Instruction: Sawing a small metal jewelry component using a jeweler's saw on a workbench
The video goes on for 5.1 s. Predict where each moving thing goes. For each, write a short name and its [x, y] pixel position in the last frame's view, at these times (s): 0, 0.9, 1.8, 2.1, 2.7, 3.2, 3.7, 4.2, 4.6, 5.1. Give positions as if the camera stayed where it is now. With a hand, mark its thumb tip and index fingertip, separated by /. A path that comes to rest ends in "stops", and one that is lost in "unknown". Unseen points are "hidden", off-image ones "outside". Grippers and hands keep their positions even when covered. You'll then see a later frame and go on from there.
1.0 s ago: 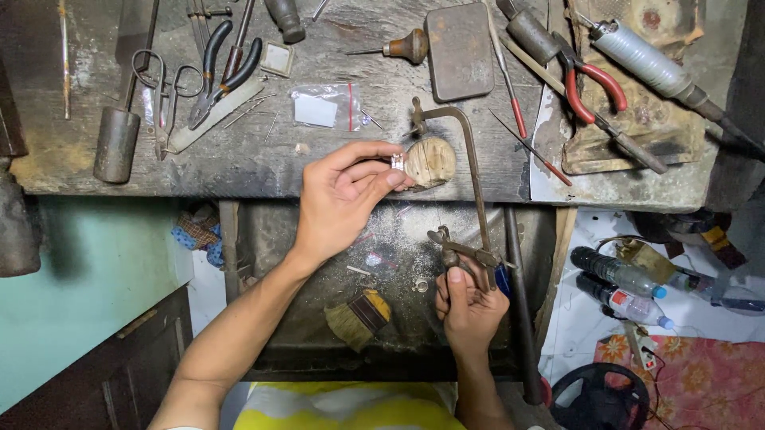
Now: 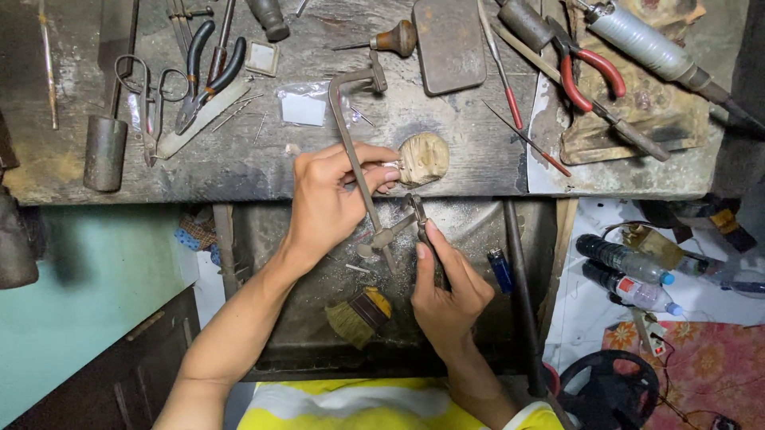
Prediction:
jeweler's saw with metal frame: [382, 189] [384, 184] [386, 191] [393, 190] [422, 191] [439, 216] [438, 205] [443, 222] [453, 212] [435, 191]
left hand: [393, 166]/[397, 150] [391, 163]/[395, 155] [384, 165]/[396, 164] [379, 163]/[389, 166] [390, 163]/[392, 159] stops
right hand: [424, 244]/[428, 227] [420, 240]/[425, 223] [422, 249]/[429, 227] [426, 253]/[432, 232] [432, 262]/[429, 262] [438, 276]/[428, 277] [438, 272]/[430, 275] [442, 281]/[434, 273] [449, 275]/[438, 278] [435, 256]/[428, 257]

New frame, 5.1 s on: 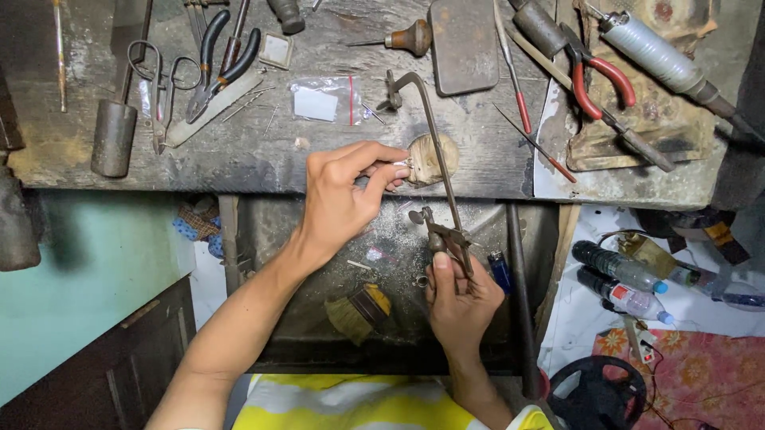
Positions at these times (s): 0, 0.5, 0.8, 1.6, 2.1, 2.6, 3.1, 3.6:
jeweler's saw with metal frame: [443, 191] [448, 222] [470, 210] [468, 204] stops
left hand: [402, 163]/[405, 158] [402, 161]/[405, 156] [404, 168]/[406, 153] [396, 164]/[395, 151] stops
right hand: [441, 256]/[433, 257] [450, 282]/[445, 273] [462, 272]/[456, 262] [459, 265]/[453, 266] [459, 264]/[456, 250] stops

